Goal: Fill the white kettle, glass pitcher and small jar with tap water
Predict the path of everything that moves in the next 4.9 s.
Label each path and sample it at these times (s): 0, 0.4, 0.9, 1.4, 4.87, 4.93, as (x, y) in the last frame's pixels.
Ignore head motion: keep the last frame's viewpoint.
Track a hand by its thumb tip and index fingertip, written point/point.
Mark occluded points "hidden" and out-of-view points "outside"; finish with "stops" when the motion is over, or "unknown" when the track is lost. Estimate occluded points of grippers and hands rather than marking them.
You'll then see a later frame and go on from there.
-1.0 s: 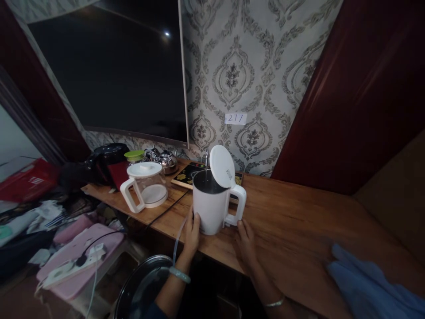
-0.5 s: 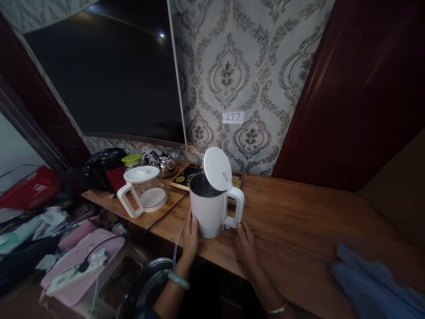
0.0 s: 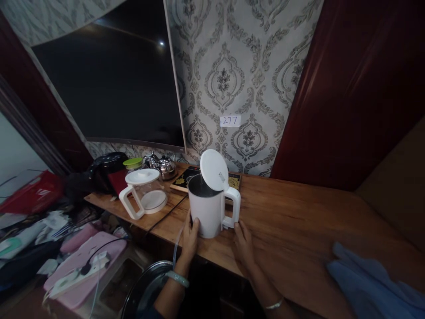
left hand: (196, 218)/(192, 207) (195, 217)/(193, 208) (195, 218)/(192, 208) (196, 218)/(194, 208) (196, 209)/(193, 195) (200, 212)/(194, 196)
right hand: (235, 222)/(230, 218) (235, 221)/(229, 218) (235, 221)/(230, 218) (235, 223)/(232, 219) (233, 220)/(235, 212) (233, 216)/(233, 210)

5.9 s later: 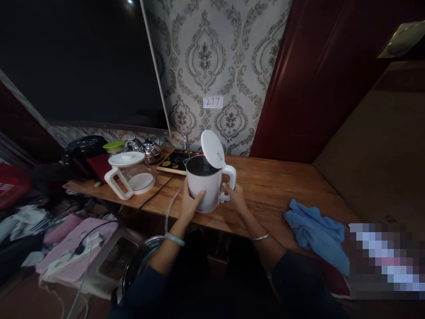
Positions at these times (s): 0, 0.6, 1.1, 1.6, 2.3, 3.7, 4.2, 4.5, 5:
white electric kettle: (205, 184) (226, 186) (227, 186) (228, 186) (226, 187) (223, 189) stops
left hand: (204, 190)/(189, 175) (224, 195)/(207, 176) (221, 204)/(209, 186) (224, 206)/(212, 188) (213, 200)/(210, 189) stops
right hand: (222, 182)/(225, 188) (244, 183)/(247, 193) (246, 187)/(246, 193) (245, 191)/(248, 195) (247, 192)/(249, 193) (223, 178)/(226, 159) (218, 180)/(221, 160) (217, 182)/(220, 164) (217, 183)/(218, 166)

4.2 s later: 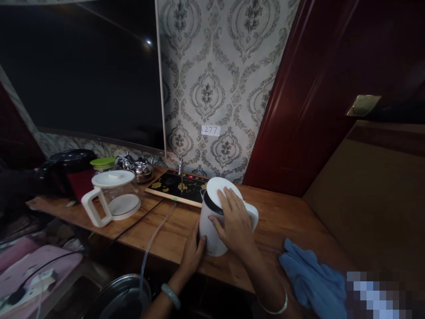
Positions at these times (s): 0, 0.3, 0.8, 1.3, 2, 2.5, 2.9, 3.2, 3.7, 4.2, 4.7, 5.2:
white electric kettle: (216, 224) (216, 223) (216, 224) (220, 219) stops
blue cloth: (313, 282) (313, 282) (313, 282) (313, 282) (298, 280) (222, 289) (163, 246) (181, 224) (183, 225) (178, 252) (204, 215) (222, 213)
left hand: (204, 235)/(201, 220) (203, 235)/(201, 221) (203, 235)/(200, 220) (203, 233)/(200, 219) (200, 232)/(199, 223) (211, 304)/(217, 268) (169, 242)/(167, 230) (192, 225)/(184, 203) (194, 228)/(195, 218) (189, 250)/(190, 235) (200, 215)/(196, 197) (225, 221)/(225, 206)
right hand: (212, 214)/(217, 192) (211, 216)/(215, 195) (210, 217)/(213, 198) (272, 255)/(271, 238) (285, 274)/(277, 270) (225, 285)/(218, 274) (210, 274)/(202, 257) (239, 268)/(233, 260) (245, 267)/(241, 266) (244, 266)/(239, 268) (256, 247)/(256, 237) (253, 228)/(244, 224)

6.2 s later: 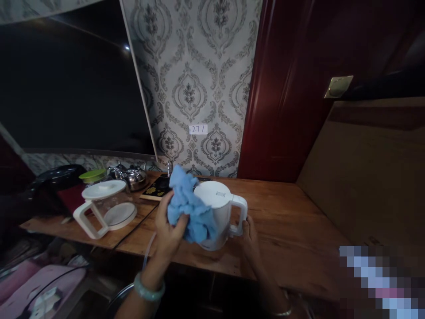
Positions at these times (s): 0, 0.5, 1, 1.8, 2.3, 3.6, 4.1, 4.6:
blue cloth: (189, 208) (211, 197) (209, 186) (217, 212) (201, 234) (202, 236) (237, 266) (278, 254)
left hand: (186, 209)/(177, 192) (218, 186)/(217, 185) (214, 174)/(216, 173) (218, 228)/(231, 220) (196, 234)/(193, 224) (196, 227)/(196, 226) (234, 257)/(237, 242) (231, 242)/(233, 233)

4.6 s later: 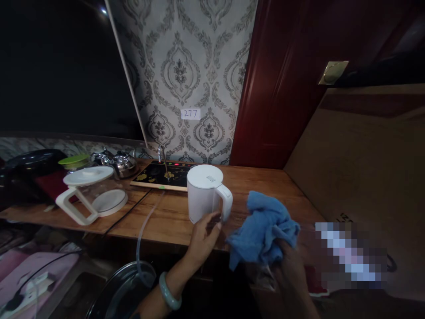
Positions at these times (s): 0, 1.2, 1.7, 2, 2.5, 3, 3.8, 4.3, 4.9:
white electric kettle: (205, 194) (205, 194) (205, 194) (205, 194) (204, 195) (198, 197) (189, 195) (190, 197) (187, 199)
blue cloth: (263, 230) (204, 219) (201, 253) (225, 261) (257, 244) (256, 236) (210, 198) (210, 226) (234, 207)
left hand: (221, 222)/(223, 214) (200, 227)/(207, 213) (209, 251)/(214, 238) (226, 250)/(231, 241) (232, 207)/(229, 197) (206, 210)/(214, 213) (183, 209)/(193, 219) (184, 209)/(194, 218) (158, 196)/(172, 213)
right hand: (267, 232)/(269, 229) (208, 250)/(213, 224) (214, 260)/(217, 236) (231, 260)/(231, 242) (263, 243)/(268, 228) (261, 233)/(266, 219) (204, 202)/(212, 188) (207, 225)/(212, 210) (236, 202)/(240, 196)

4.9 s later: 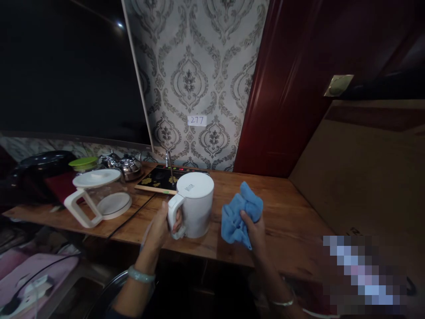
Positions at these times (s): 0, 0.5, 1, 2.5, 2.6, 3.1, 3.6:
blue cloth: (240, 216) (218, 202) (233, 214) (204, 200) (206, 202) (201, 203) (205, 238)
right hand: (242, 210)/(246, 204) (216, 198)/(216, 190) (229, 213)/(232, 202) (199, 197)/(201, 181) (197, 198)/(198, 186) (200, 215)/(190, 197) (208, 249)/(193, 241)

